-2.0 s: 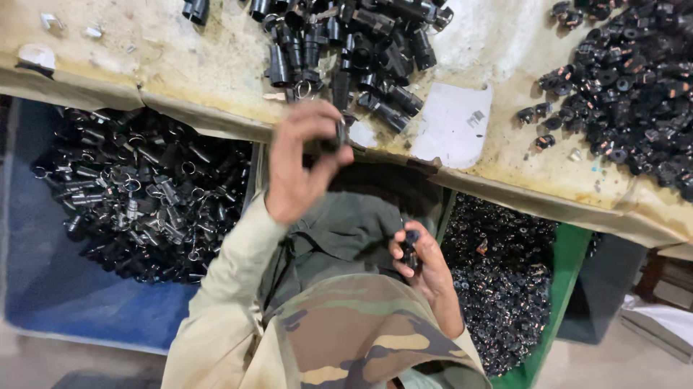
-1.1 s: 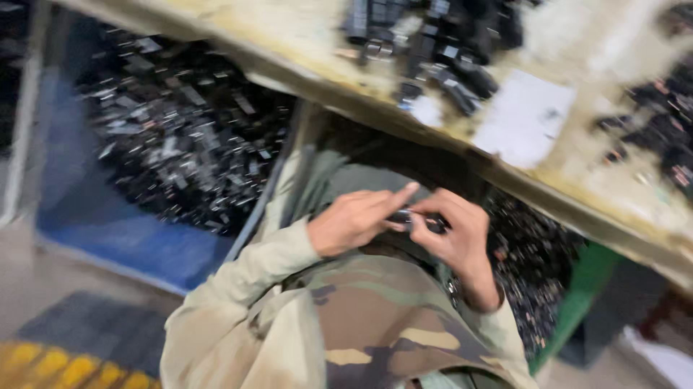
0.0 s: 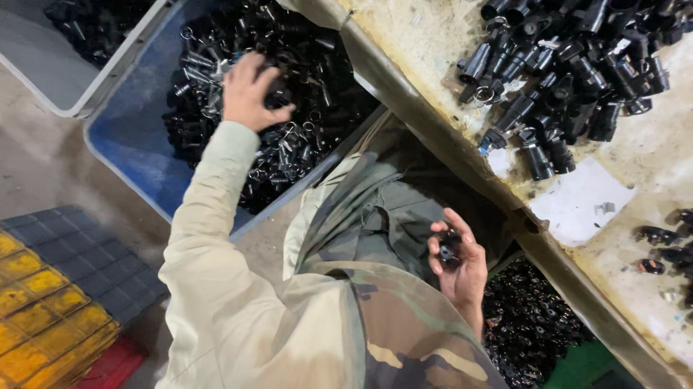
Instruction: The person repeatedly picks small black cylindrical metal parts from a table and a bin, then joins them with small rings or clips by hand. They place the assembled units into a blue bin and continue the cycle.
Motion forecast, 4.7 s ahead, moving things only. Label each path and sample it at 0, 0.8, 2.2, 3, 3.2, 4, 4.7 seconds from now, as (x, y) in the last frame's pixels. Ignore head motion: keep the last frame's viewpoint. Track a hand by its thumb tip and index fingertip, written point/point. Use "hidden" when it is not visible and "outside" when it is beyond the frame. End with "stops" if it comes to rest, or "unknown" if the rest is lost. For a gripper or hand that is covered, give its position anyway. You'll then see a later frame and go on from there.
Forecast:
black lock barrel: hidden hidden hidden (526, 49) (470, 233) (430, 200) hidden
black lock barrel with key: (515, 112) (515, 112) (515, 112) (515, 112) (515, 112) (515, 112) (471, 183)
small black contact cap: (449, 240) (462, 240) (452, 265) (445, 273) (450, 269) hidden hidden
right hand: (469, 238)/(450, 216) (470, 246)/(466, 230) (455, 266)/(456, 249) (445, 271)/(442, 265) (435, 272)/(446, 261) (446, 251)/(445, 235) (456, 274)/(452, 259)

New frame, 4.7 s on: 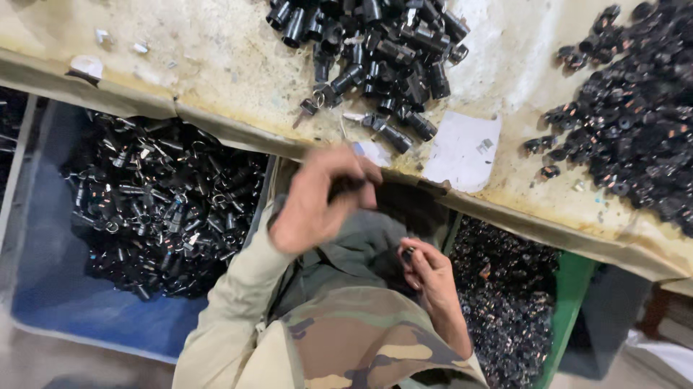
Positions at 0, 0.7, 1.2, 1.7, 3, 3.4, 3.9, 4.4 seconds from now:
black lock barrel with key: (346, 187) (375, 249) hidden hidden hidden hidden hidden hidden
black lock barrel with key: (346, 79) (346, 79) (346, 79) (338, 180) (361, 246) hidden hidden hidden
black lock barrel with key: (322, 63) (322, 63) (322, 63) (322, 63) (322, 63) (322, 63) (321, 166) (353, 242)
small black contact cap: (407, 255) (394, 250) hidden hidden hidden hidden hidden hidden
small black contact cap: hidden hidden (422, 255) (444, 269) (376, 245) hidden hidden hidden
small black contact cap: hidden hidden hidden hidden hidden hidden (394, 249) (372, 237)
left hand: (364, 196)/(357, 172) (375, 264)/(387, 222) (299, 165)/(298, 151) (346, 178)/(348, 150) (360, 254)/(369, 219) (309, 126)/(285, 108) (339, 183)/(336, 153) (362, 252)/(368, 206)
right hand: (416, 253)/(407, 241) (387, 253)/(389, 246) (406, 252)/(403, 237) (445, 269)/(438, 262) (378, 243)/(375, 236) (385, 247)/(377, 239) (401, 253)/(397, 239) (372, 244)/(371, 233)

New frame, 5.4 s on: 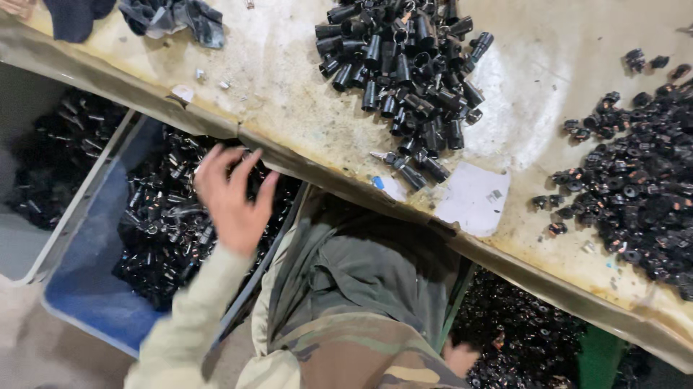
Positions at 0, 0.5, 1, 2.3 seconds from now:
left hand: (273, 178)/(256, 156) (433, 22)/outside (395, 63)/(389, 33) (454, 171)/(477, 143)
right hand: (467, 316)/(478, 315) (453, 314)/(465, 310) (438, 330)/(450, 324) (424, 314)/(428, 305)

